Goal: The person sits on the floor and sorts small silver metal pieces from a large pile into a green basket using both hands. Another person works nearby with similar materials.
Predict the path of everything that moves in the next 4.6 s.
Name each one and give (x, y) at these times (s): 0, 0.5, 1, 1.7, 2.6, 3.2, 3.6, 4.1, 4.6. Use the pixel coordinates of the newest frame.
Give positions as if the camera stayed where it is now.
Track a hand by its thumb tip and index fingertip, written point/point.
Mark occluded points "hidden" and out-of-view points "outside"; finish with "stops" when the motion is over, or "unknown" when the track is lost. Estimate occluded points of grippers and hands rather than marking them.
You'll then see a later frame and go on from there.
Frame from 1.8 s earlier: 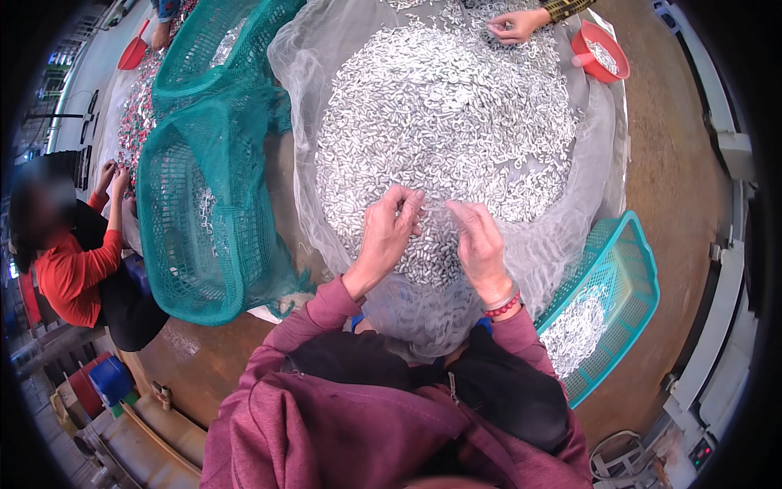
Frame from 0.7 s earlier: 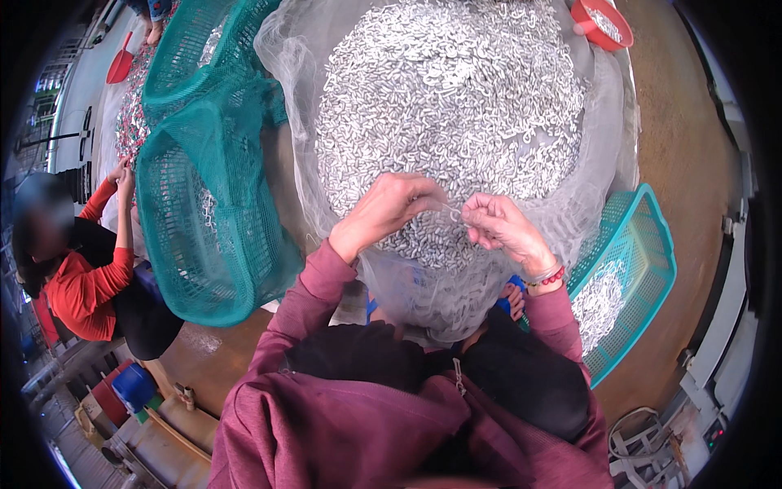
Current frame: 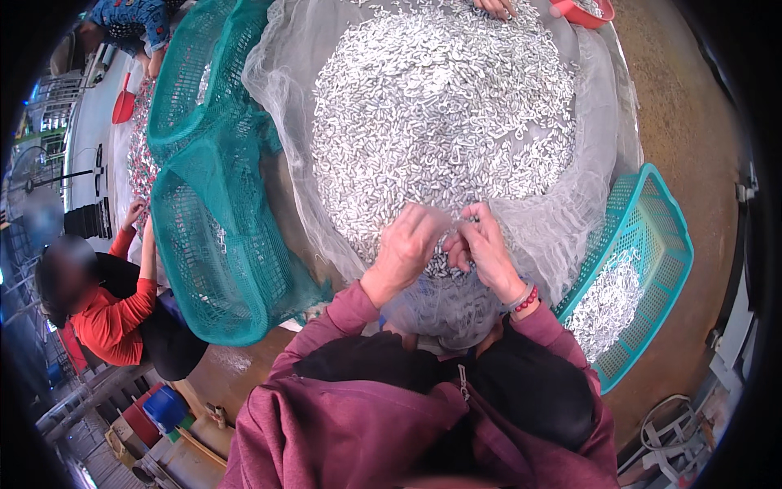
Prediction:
bunch of silver metal hooks: (457, 229) (491, 206) hidden hidden hidden hidden hidden hidden hidden
bunch of silver metal hooks: hidden hidden hidden hidden (461, 141) (507, 149) (498, 164) (526, 156) (516, 158)
left hand: (438, 228)/(443, 220) (476, 233)/(487, 213) (405, 174)/(406, 163) (379, 115)/(385, 102) (394, 146)/(396, 139) (454, 148)/(449, 148) (420, 123)/(409, 130) (455, 147)/(451, 139) (395, 108)/(391, 116)
right hand: (462, 223)/(460, 217) (496, 201)/(493, 199) (626, 319)/(638, 307) (435, 159)/(460, 135) (457, 95)/(439, 93) (512, 111)/(496, 102) (497, 128)/(487, 129) (517, 136)/(513, 135) (434, 149)/(442, 151)

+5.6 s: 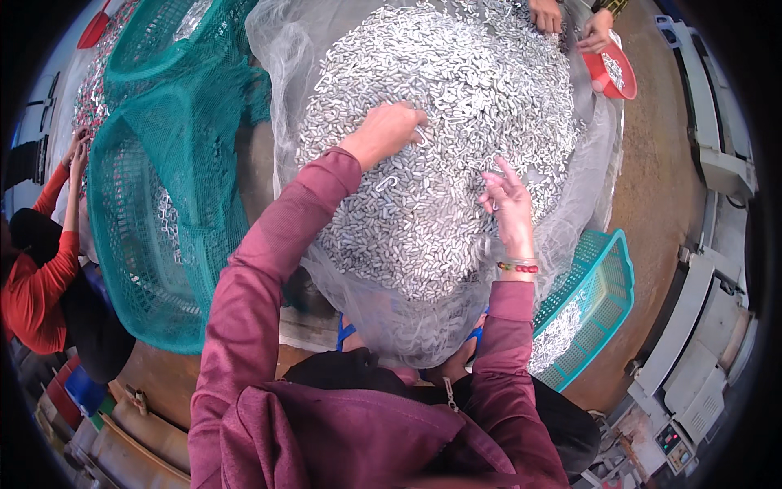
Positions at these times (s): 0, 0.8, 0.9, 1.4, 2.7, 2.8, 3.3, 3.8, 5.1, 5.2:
bunch of silver metal hooks: (495, 196) (484, 184) (482, 182) (509, 193) (487, 202) (486, 200) (481, 196) hidden (508, 197) (518, 197)
bunch of silver metal hooks: hidden hidden hidden hidden hidden hidden (413, 152) (387, 138) hidden hidden
left hand: (425, 135)/(415, 126) (411, 143)/(404, 141) (413, 136)/(408, 142) (390, 183)/(372, 177) (440, 167)/(439, 160) (431, 163)/(427, 153) (416, 142)/(400, 157) (414, 117)/(405, 130) (428, 135)/(415, 130) (438, 126)/(418, 132)
right hand: (482, 184)/(493, 158) (468, 171)/(467, 178) (486, 164)/(478, 170) (506, 178)/(501, 177) (486, 170)/(460, 171) (493, 173)/(470, 166) (467, 179)/(467, 184) (481, 173)/(489, 192) (504, 176)/(494, 171) (463, 175)/(464, 174)

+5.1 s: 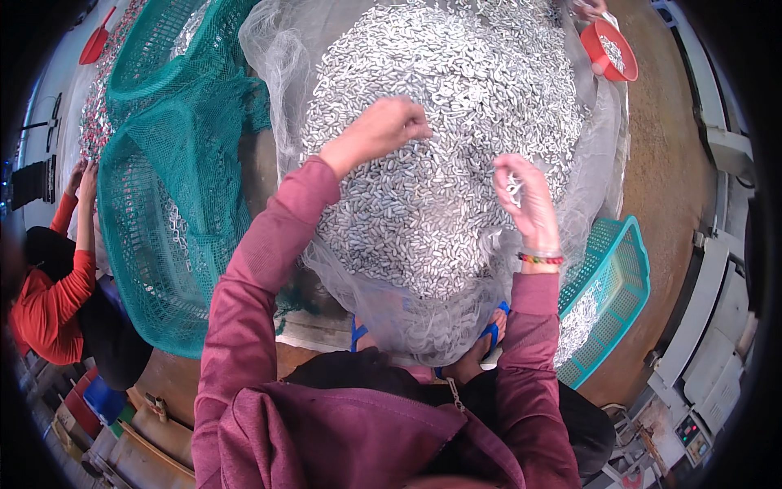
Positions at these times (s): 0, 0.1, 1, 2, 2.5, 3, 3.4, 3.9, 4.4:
bunch of silver metal hooks: (513, 188) (523, 187) (630, 182) (572, 181) (555, 182) (552, 184) (549, 185) (557, 199) (563, 194)
bunch of silver metal hooks: hidden hidden hidden (510, 167) (525, 161) (516, 151) (496, 152) (512, 158) hidden
left hand: (428, 131)/(414, 127) (435, 120)/(417, 128) (473, 186)/(459, 174) (509, 169)/(509, 170) (539, 177)/(536, 173) (524, 144)/(522, 148) (513, 125)/(511, 138) (535, 166)/(527, 166) (563, 182)/(560, 173)
right hand: (508, 167)/(497, 163) (467, 169)/(469, 168) (622, 159)/(611, 170) (547, 184)/(538, 181) (541, 177)/(543, 178) (523, 185)/(526, 184) (537, 179)/(533, 188) (562, 171)/(554, 178) (568, 170)/(562, 180)

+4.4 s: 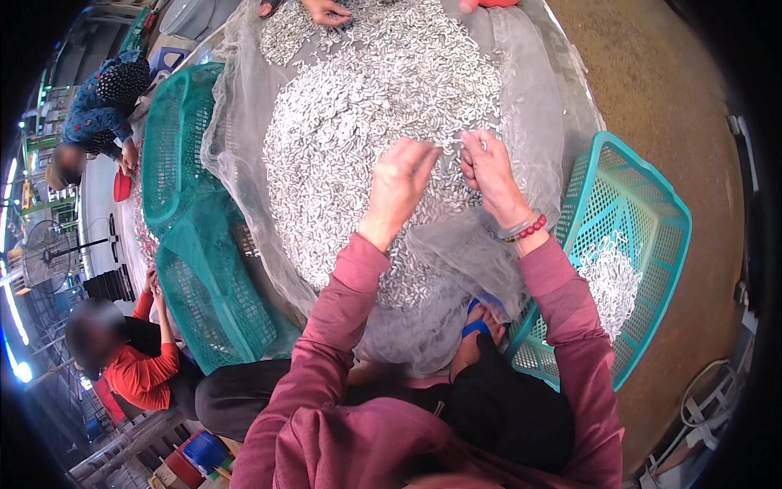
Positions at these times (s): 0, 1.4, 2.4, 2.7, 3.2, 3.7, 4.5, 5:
bunch of silver metal hooks: hidden hidden hidden (454, 177) (453, 177) (445, 175) (468, 186) (478, 187)
left hand: (440, 152)/(433, 145) (475, 116)/(478, 84) (385, 183)/(385, 173) (425, 202)/(428, 188) (411, 174)/(411, 165) (414, 180)/(417, 173) (401, 183)/(389, 184) (389, 168)/(389, 178)
right hand: (463, 133)/(465, 147) (689, 217)/(679, 187) (436, 176)/(438, 176) (449, 153)/(442, 158) (435, 182)/(429, 171) (441, 172)/(432, 170) (455, 170)/(454, 178) (460, 169)/(453, 167)

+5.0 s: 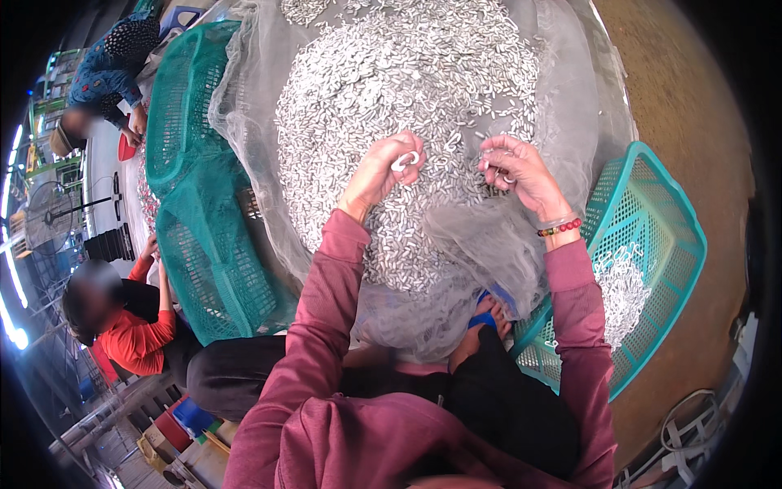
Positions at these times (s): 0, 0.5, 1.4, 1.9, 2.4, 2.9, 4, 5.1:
bunch of silver metal hooks: (505, 176) (512, 169) (504, 139) (654, 278) hidden hidden hidden hidden
left hand: (413, 143)/(412, 154) (434, 151)/(434, 151) (451, 99)/(446, 85) (313, 173)/(309, 163) (340, 147)/(350, 159) (460, 112)/(464, 115) (459, 156)/(456, 148) (447, 144)/(450, 135)
right hand: (488, 154)/(481, 151) (508, 148)/(496, 144) (507, 114)/(499, 123) (666, 247)/(649, 256) (622, 175)/(615, 152) (481, 104)/(484, 109) (503, 137)/(518, 78) (488, 170)/(492, 163)

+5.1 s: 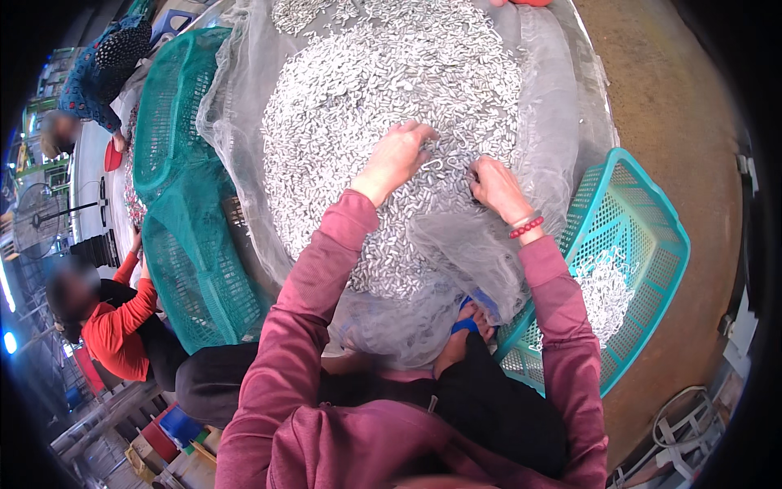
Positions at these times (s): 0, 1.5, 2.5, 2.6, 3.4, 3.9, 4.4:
bunch of silver metal hooks: hidden (505, 146) hidden hidden (473, 169) hidden hidden
bunch of silver metal hooks: hidden (353, 151) (337, 158) (337, 159) (331, 170) hidden hidden
left hand: (429, 154)/(433, 144) (365, 128)/(367, 142) (339, 144)/(341, 138) (353, 148)/(352, 142) (332, 151)/(337, 152) (370, 146)/(368, 149) (363, 162)/(357, 154)
right hand: (470, 179)/(474, 172) (503, 129)/(502, 146) (434, 153)/(437, 143) (432, 159)/(434, 148) (461, 137)/(465, 151) (411, 152)/(408, 151) (432, 165)/(438, 157)

